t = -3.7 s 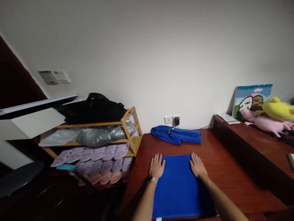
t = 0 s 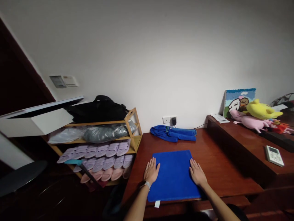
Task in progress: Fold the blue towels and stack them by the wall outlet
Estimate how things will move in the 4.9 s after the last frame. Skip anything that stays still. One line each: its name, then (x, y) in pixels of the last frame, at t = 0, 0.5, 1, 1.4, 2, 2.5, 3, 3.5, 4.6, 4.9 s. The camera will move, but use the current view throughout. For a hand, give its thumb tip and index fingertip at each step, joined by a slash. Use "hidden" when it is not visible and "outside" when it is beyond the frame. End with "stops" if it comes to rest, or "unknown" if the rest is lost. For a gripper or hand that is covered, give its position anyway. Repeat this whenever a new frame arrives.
left hand: (160, 164)/(156, 158) (189, 172)/(187, 163) (156, 181)/(152, 171) (155, 180)/(152, 171) (182, 186)/(178, 174) (155, 192)/(151, 180) (187, 171)/(185, 161) (162, 168)/(157, 161) (182, 157)/(180, 151) (160, 157)/(157, 152)
right hand: (190, 167)/(191, 161) (190, 168)/(190, 161) (190, 167)/(191, 160) (193, 175)/(193, 166) (194, 184)/(194, 174) (193, 175)/(193, 167) (190, 169)/(191, 161) (189, 167)/(190, 160) (187, 157)/(187, 151) (187, 157)/(188, 151)

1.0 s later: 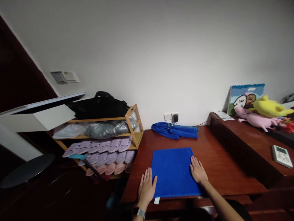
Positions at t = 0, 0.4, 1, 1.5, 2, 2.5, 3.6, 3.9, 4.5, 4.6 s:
left hand: (156, 177)/(152, 167) (155, 176)/(152, 167) (182, 183)/(179, 171) (156, 188)/(152, 176) (188, 168)/(185, 159) (162, 164)/(158, 157) (182, 154)/(181, 148) (161, 153)/(158, 148) (187, 157)/(185, 150) (184, 158)/(182, 151)
right hand: (190, 165)/(192, 158) (193, 173)/(194, 164) (194, 181)/(194, 171) (193, 173)/(194, 164) (191, 166)/(191, 158) (190, 164)/(191, 157) (188, 154)/(188, 148) stops

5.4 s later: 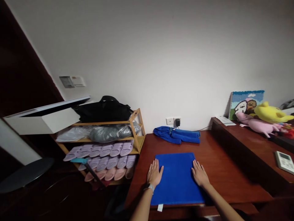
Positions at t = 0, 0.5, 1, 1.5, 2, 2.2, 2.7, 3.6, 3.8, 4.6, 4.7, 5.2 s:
lighter blue towel: (188, 133) (188, 133) (188, 133) (188, 133) (188, 133) (188, 133) (188, 133) (189, 133) (189, 133) (163, 130) (162, 132) (158, 134)
bunch of dark blue towels: (170, 135) (170, 135) (170, 135) (170, 135) (170, 135) (170, 135) (170, 135) (170, 135) (170, 135) (165, 135) (166, 136) (161, 137)
left hand: (163, 166)/(158, 160) (193, 171)/(190, 162) (163, 175)/(158, 166) (165, 174)/(161, 165) (187, 185)/(183, 173) (165, 188)/(162, 176) (148, 175)/(147, 168) unknown
right hand: (192, 167)/(193, 160) (192, 170)/(192, 162) (193, 169)/(194, 161) (196, 181)/(197, 172) (196, 181)/(196, 171) (196, 181)/(196, 171) (197, 172)/(197, 163) (174, 139)/(174, 130) (175, 136)/(175, 131) (154, 136)/(151, 127) (156, 141)/(153, 133) (168, 140)/(164, 134)

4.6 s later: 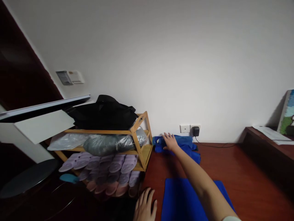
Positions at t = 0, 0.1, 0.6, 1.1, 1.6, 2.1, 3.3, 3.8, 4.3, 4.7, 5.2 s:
lighter blue towel: (177, 141) (176, 143) (170, 145) (173, 146) stops
bunch of dark blue towels: (180, 148) (181, 149) (173, 149) stops
left hand: (153, 200)/(154, 190) (153, 200)/(154, 190) (153, 200)/(154, 189) (154, 199)/(154, 188) (168, 196)/(169, 187) (198, 191)/(193, 178) (195, 201)/(187, 185) (177, 198)/(169, 184) outside/(219, 204) outside/(166, 201) outside
right hand: (165, 148)/(162, 135) (168, 156)/(164, 143) (183, 154)/(178, 145) (219, 190)/(214, 179) (219, 194)/(218, 181) (219, 195)/(219, 182) (220, 194)/(221, 181) (225, 208)/(224, 192) (227, 214)/(225, 196) (228, 214)/(227, 197) outside

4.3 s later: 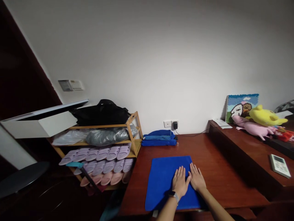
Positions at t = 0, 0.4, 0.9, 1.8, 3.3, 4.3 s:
dark blue square towel: (172, 181) (172, 181) (172, 181) (174, 182) (200, 145) (199, 143)
left hand: (188, 176)/(185, 168) (157, 180)/(151, 172) (189, 188)/(187, 175) (144, 175)/(142, 168) stops
right hand: (189, 172)/(190, 165) (189, 172)/(191, 164) (192, 187)/(193, 176) (169, 183)/(171, 173) (194, 153)/(194, 147) (167, 137)/(167, 135)

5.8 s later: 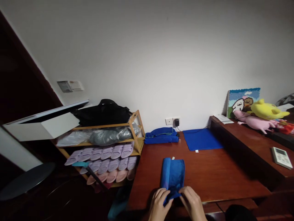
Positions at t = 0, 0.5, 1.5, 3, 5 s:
lighter blue towel: (173, 174) (172, 175) (186, 188) (180, 190) (184, 148)
left hand: (170, 197)/(171, 192) (175, 198)/(176, 188) (180, 171)/(181, 171) (180, 175)/(180, 173) (121, 149)/(122, 145)
right hand: (181, 195)/(178, 194) (179, 198)/(174, 191) (199, 182)/(195, 180) (180, 165)/(179, 168) unknown

